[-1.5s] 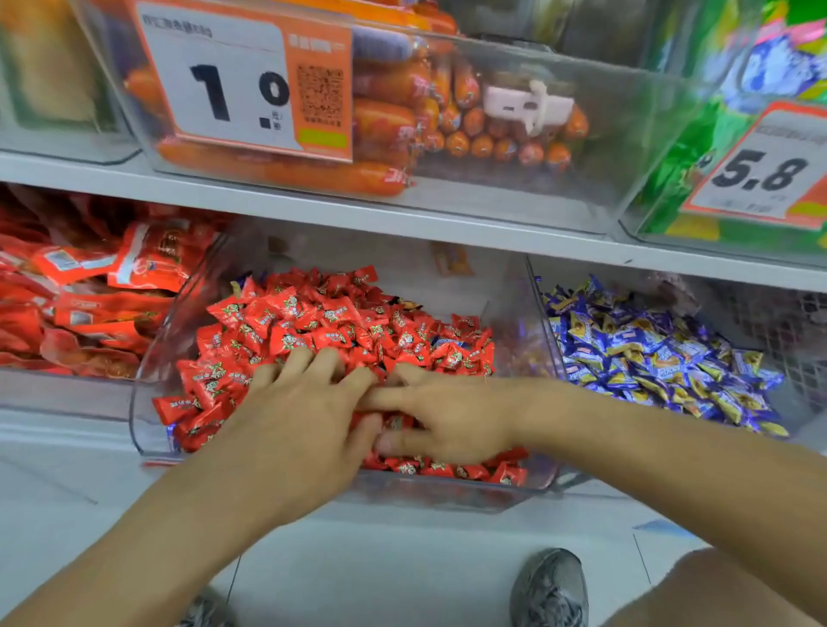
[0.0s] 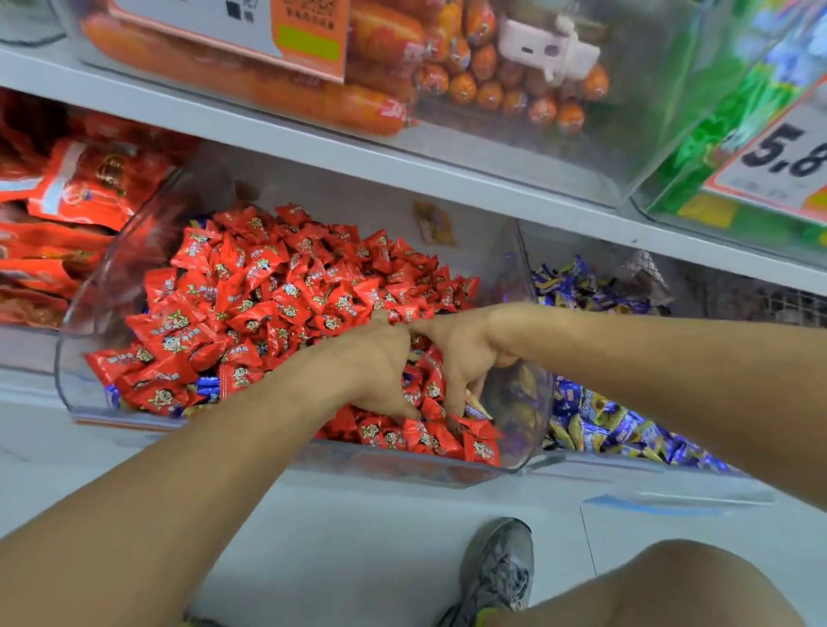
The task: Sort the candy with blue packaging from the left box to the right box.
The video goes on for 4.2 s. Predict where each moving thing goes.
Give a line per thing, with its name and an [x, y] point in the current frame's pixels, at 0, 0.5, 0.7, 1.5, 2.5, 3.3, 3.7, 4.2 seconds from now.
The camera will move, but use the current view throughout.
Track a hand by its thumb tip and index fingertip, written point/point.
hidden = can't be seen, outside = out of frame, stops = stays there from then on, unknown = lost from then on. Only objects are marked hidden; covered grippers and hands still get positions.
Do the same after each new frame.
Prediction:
handful of red and blue wrapped candies: [424, 375] [386, 326] [335, 317] [332, 317] hidden hidden hidden hidden
bunch of blue wrapped candies: hidden hidden hidden hidden [302, 276] [312, 311] [316, 327] [323, 333]
bunch of blue wrapped candies: hidden hidden hidden hidden [429, 312] [418, 317] [426, 361] [383, 374]
left hand: [419, 420]/[399, 338] [370, 349]/[384, 288] [309, 321]/[345, 277] [291, 270]/[295, 241] [288, 258]/[284, 267] [371, 333]/[348, 334] [344, 321]/[324, 326] [350, 322]/[343, 316]
right hand: [450, 417]/[400, 344] [398, 374]/[365, 310] [344, 367]/[333, 294] [382, 358]/[364, 304] [418, 323]/[400, 293] [413, 295]/[417, 308] [414, 366]/[399, 369] [360, 390]/[369, 374]

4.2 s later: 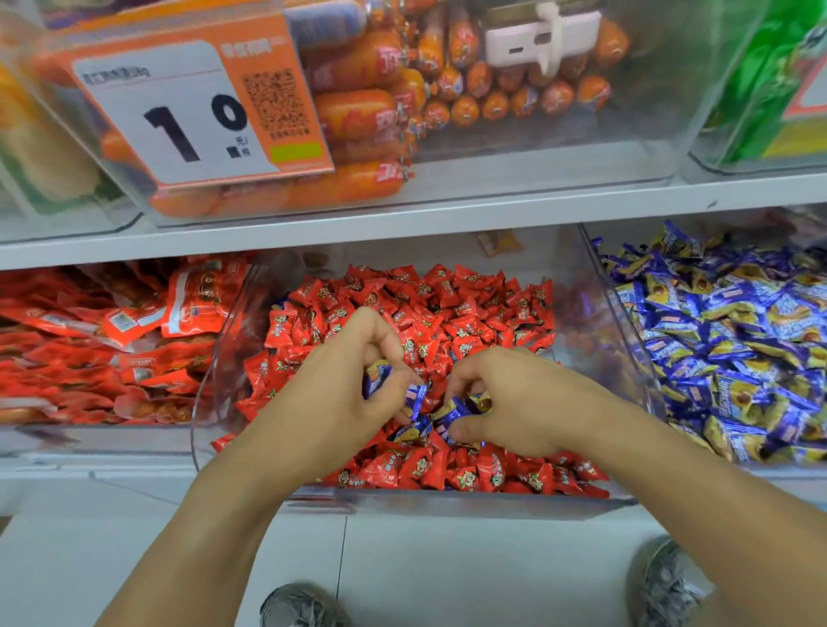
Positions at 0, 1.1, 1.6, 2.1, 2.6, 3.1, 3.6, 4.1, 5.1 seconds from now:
bunch of blue wrapped candies: [388, 385] [640, 312] [678, 304] hidden hidden hidden hidden hidden hidden
bunch of blue wrapped candies: [463, 408] [775, 257] hidden hidden hidden hidden hidden hidden hidden
handful of red and blue wrapped candies: hidden hidden hidden hidden [522, 414] [513, 415] [462, 348] [418, 390] hidden
bunch of blue wrapped candies: hidden hidden hidden hidden hidden hidden hidden [451, 395] [535, 392]
left hand: [412, 368]/[402, 365] [658, 233]/[638, 281] [702, 300]/[704, 294] [519, 453]/[527, 421] [505, 443]/[500, 438] [502, 427]/[489, 433] [449, 369]/[431, 318] [405, 415]/[414, 353] [477, 427]/[455, 426]
right hand: [442, 430]/[448, 410] [757, 266]/[760, 245] outside/[814, 225] [542, 376]/[530, 366] [536, 445]/[500, 408] [542, 455]/[486, 398] [442, 381]/[434, 349] [451, 416]/[412, 342] [520, 434]/[512, 424]

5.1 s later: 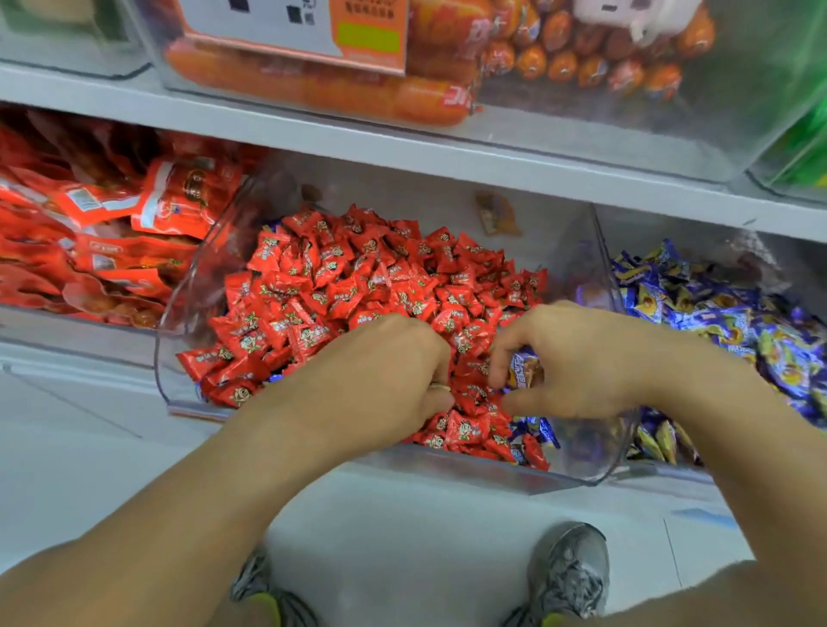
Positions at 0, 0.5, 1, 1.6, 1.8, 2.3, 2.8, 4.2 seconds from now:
bunch of blue wrapped candies: hidden hidden hidden [499, 290] [580, 286] hidden hidden hidden
bunch of blue wrapped candies: [522, 370] [518, 410] [513, 384] [582, 297] [750, 297] hidden hidden hidden
left hand: [462, 392]/[438, 387] [487, 390]/[477, 381] [464, 356]/[457, 359] [552, 263]/[542, 305] [627, 286]/[627, 286] [723, 279]/[706, 286] [484, 422]/[482, 383] [525, 333]/[510, 300]
right hand: [498, 406]/[492, 395] [542, 466]/[541, 396] [520, 426]/[537, 376] [546, 297]/[527, 287] [746, 290]/[721, 288] outside/[802, 289] [520, 396]/[496, 353] [503, 320]/[490, 298]

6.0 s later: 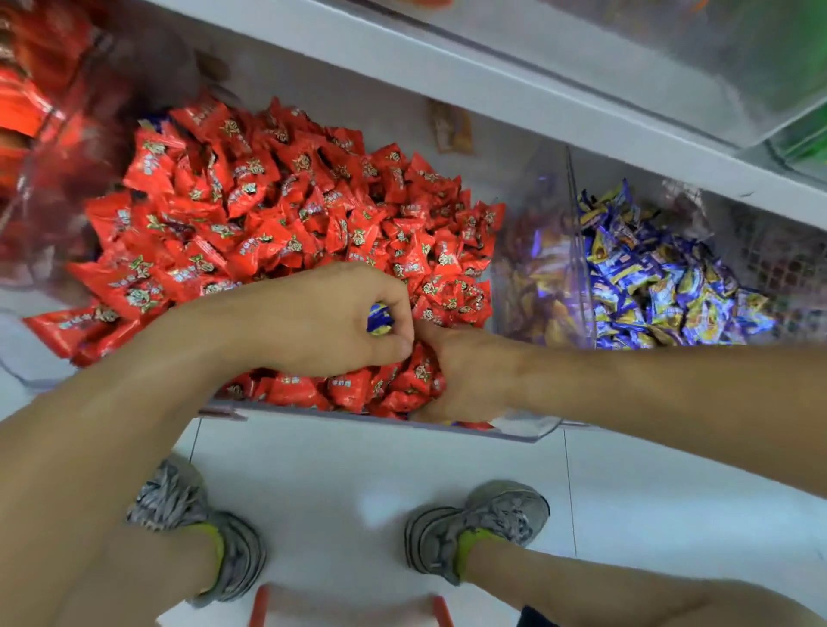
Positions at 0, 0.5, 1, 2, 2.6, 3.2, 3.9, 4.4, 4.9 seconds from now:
bunch of blue wrapped candies: [380, 319] [370, 295] [290, 270] [232, 205] [235, 188] [702, 282] hidden hidden hidden
blue wrapped candy: hidden [433, 334] [343, 244] [382, 237] [383, 228] [796, 302] hidden hidden hidden
left hand: [418, 345]/[411, 346] [411, 314]/[407, 321] [345, 303]/[338, 228] [277, 212]/[269, 224] [259, 173]/[264, 187] [721, 298]/[726, 264] [474, 404]/[483, 384] unknown
right hand: [416, 412]/[407, 351] [419, 383]/[413, 359] [341, 288]/[307, 254] [363, 269]/[368, 216] [360, 213]/[363, 249] [766, 280]/[779, 280] [630, 355]/[622, 342] [438, 411]/[452, 382] [457, 381]/[442, 356]

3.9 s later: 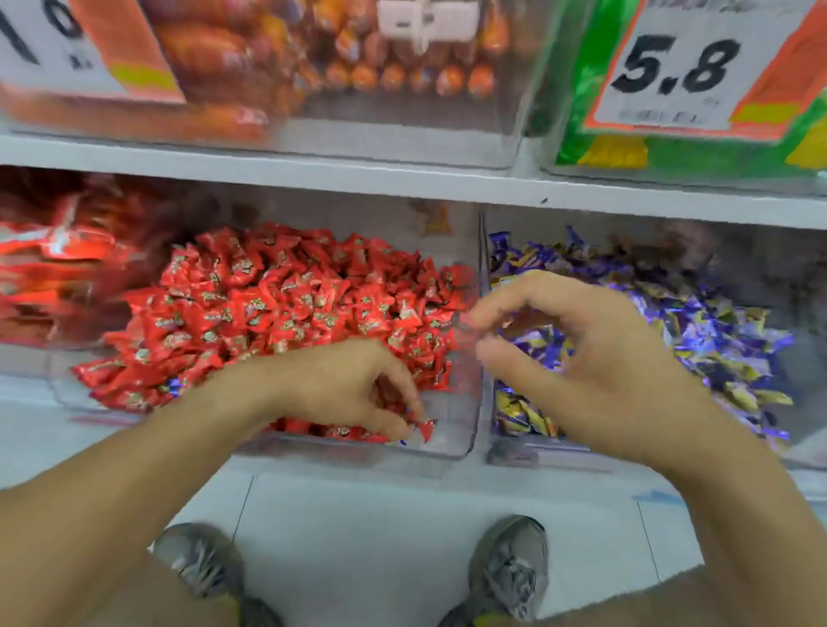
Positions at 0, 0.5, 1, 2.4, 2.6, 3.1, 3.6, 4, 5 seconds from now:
bunch of blue wrapped candies: hidden hidden hidden hidden hidden hidden hidden [205, 334] [223, 337]
bunch of blue wrapped candies: hidden hidden [416, 398] hidden hidden hidden hidden [283, 330] [267, 340]
right hand: [483, 344]/[471, 332] [398, 447]/[405, 416] [408, 414]/[400, 394] [203, 381]/[173, 387] [255, 365]/[241, 362] [232, 307]/[197, 305] [332, 299]/[301, 297] [242, 329]/[249, 337] [243, 340]/[242, 318]

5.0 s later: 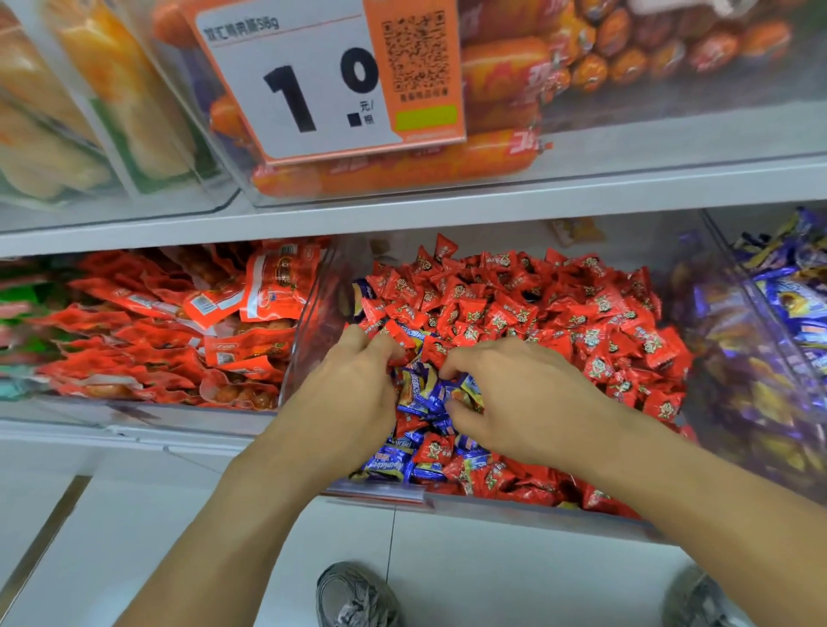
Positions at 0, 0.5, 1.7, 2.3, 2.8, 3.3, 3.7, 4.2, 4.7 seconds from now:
bunch of blue wrapped candies: [411, 388] [412, 397] [768, 319] hidden hidden hidden hidden hidden hidden
bunch of blue wrapped candies: [465, 390] [472, 368] outside hidden hidden hidden hidden hidden hidden
bunch of blue wrapped candies: hidden hidden hidden hidden [407, 432] [403, 412] [443, 357] [436, 368] [424, 370]
blue wrapped candy: hidden hidden hidden hidden hidden hidden [511, 345] [494, 356] [549, 324]
left hand: [388, 370]/[403, 348] [435, 427]/[415, 372] outside [665, 401]/[617, 364] [414, 467]/[419, 396] [416, 433]/[433, 408] [472, 370]/[485, 345] [459, 386]/[459, 348] [421, 349]/[430, 341]
right hand: [444, 393]/[432, 367] [448, 363]/[456, 357] outside outside [442, 468]/[424, 408] [440, 440]/[428, 405] [529, 361]/[510, 353] [479, 366]/[464, 333] [544, 290]/[519, 315]

